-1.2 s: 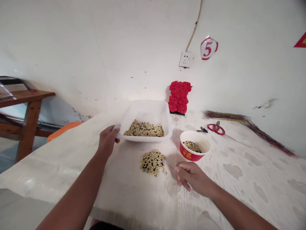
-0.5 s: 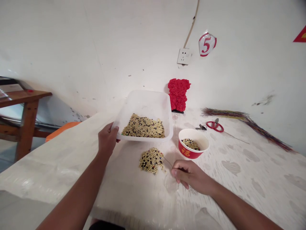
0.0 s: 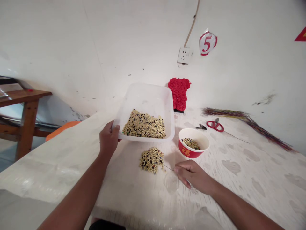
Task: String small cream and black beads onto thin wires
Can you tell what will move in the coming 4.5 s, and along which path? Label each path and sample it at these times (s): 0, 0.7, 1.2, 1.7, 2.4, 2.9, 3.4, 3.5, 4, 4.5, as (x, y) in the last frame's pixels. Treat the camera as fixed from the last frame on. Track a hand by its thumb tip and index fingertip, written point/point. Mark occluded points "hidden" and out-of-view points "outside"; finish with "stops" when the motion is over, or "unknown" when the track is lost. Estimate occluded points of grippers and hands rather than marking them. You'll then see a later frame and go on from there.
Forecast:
thin dark wire: (170, 169) (171, 161) (170, 167) (169, 162) (174, 173) (178, 180) (174, 177) (172, 178) (168, 177) (169, 177)
right hand: (174, 166)/(186, 183) (174, 163)/(185, 181) (174, 175)/(190, 177) (174, 168)/(169, 176) (179, 166)/(191, 184) (183, 170)/(189, 176) (176, 162)/(187, 179) (175, 163)/(183, 178) (174, 165)/(177, 176) (174, 165)/(178, 177)

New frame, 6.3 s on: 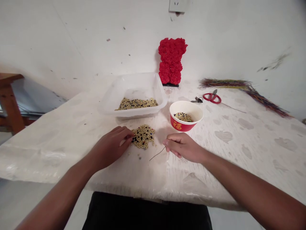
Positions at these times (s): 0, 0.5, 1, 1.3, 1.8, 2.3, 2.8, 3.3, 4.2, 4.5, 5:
thin dark wire: (158, 153) (158, 153) (158, 154) (158, 153) (158, 150) (161, 149) (160, 144) (159, 147) (156, 150) (156, 153) (163, 155)
left hand: (130, 138)/(132, 138) (132, 158)/(128, 157) (133, 147)/(135, 149) (138, 155)/(141, 153) (141, 154)/(139, 160) (139, 150)/(140, 154) (139, 146)/(140, 146) (135, 155)/(138, 156) (125, 151)/(129, 145) (126, 155)/(131, 148) (134, 167)/(142, 159)
right hand: (163, 141)/(169, 152) (162, 141)/(169, 152) (162, 142)/(169, 154) (163, 141)/(170, 152) (165, 138)/(170, 149) (168, 136)/(172, 148) (169, 134)/(171, 144) (167, 136)/(170, 147) (164, 143)/(166, 148) (163, 144)/(166, 149) (164, 142)/(178, 152)

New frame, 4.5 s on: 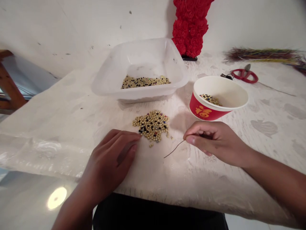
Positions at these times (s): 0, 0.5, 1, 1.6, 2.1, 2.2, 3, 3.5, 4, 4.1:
thin dark wire: (175, 149) (184, 152) (185, 161) (185, 149) (184, 150) (177, 139) (160, 113) (144, 111) (139, 111) (140, 111)
left hand: (134, 148)/(140, 141) (145, 165)/(155, 156) (158, 166)/(169, 162) (176, 153)/(178, 157) (172, 144)/(173, 151) (163, 132)/(164, 137) (155, 110)/(157, 110) (137, 108)/(138, 107) (133, 110)/(135, 108) (136, 112)/(138, 110)
right hand: (186, 138)/(188, 144) (188, 135)/(207, 149) (187, 143)/(201, 154) (188, 147)/(201, 155) (186, 152)/(196, 158) (186, 151)/(194, 157) (186, 150)/(188, 159) (183, 144)/(173, 140) (162, 119)/(158, 116) (159, 118)/(156, 115)

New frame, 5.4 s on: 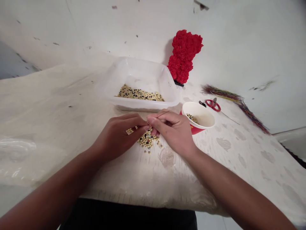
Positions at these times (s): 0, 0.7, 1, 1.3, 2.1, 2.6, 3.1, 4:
thin dark wire: (147, 125) (157, 119) (156, 123) (153, 124) (148, 123) (147, 124) (147, 128) (153, 133)
left hand: (148, 127)/(149, 130) (139, 119)/(141, 121) (136, 116)/(140, 119) (135, 116)/(139, 119) (134, 115)/(139, 118) (130, 113)/(135, 116) stops
right hand: (150, 118)/(152, 130) (165, 116)/(169, 126) (162, 121)/(165, 128) (158, 122)/(160, 127) (153, 124)/(157, 128) (151, 126)/(155, 131) (150, 130)/(156, 134) (158, 134)/(164, 140)

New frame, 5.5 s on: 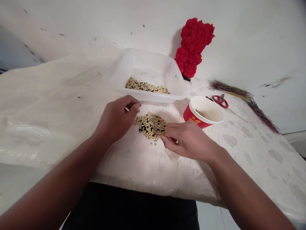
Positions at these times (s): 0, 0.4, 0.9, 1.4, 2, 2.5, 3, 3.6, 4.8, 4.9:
thin dark wire: (157, 135) (154, 135) (151, 130) (151, 119) (151, 104) (154, 111) (153, 112) (153, 111) hidden hidden
right hand: (165, 137)/(171, 144) (162, 136)/(169, 143) (159, 132)/(169, 136) (151, 130)/(160, 133) (159, 106)/(172, 115) (161, 112)/(172, 118) (157, 112)/(167, 119) (158, 112)/(166, 118) (153, 117)/(162, 125) (152, 118)/(161, 126)

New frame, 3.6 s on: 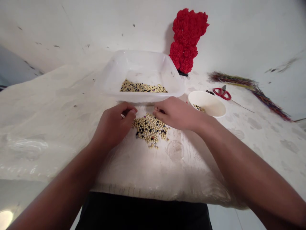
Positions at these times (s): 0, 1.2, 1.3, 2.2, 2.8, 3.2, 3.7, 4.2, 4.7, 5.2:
thin dark wire: (149, 112) hidden hidden hidden hidden hidden hidden hidden hidden (189, 132)
left hand: (134, 112)/(136, 113) (132, 112)/(136, 113) (132, 112)/(136, 113) (132, 114)/(135, 116) (132, 113)/(135, 115) (132, 113)/(135, 115) (132, 114)/(135, 116) (128, 114)/(134, 113) stops
right hand: (155, 112)/(164, 118) (150, 119)/(160, 126) (149, 120)/(160, 127) (154, 136)/(163, 140) (167, 135)/(175, 141) (172, 144)/(180, 149) (156, 149)/(167, 155) (139, 138)/(152, 145) (138, 129)/(153, 135) (196, 126)/(202, 141)

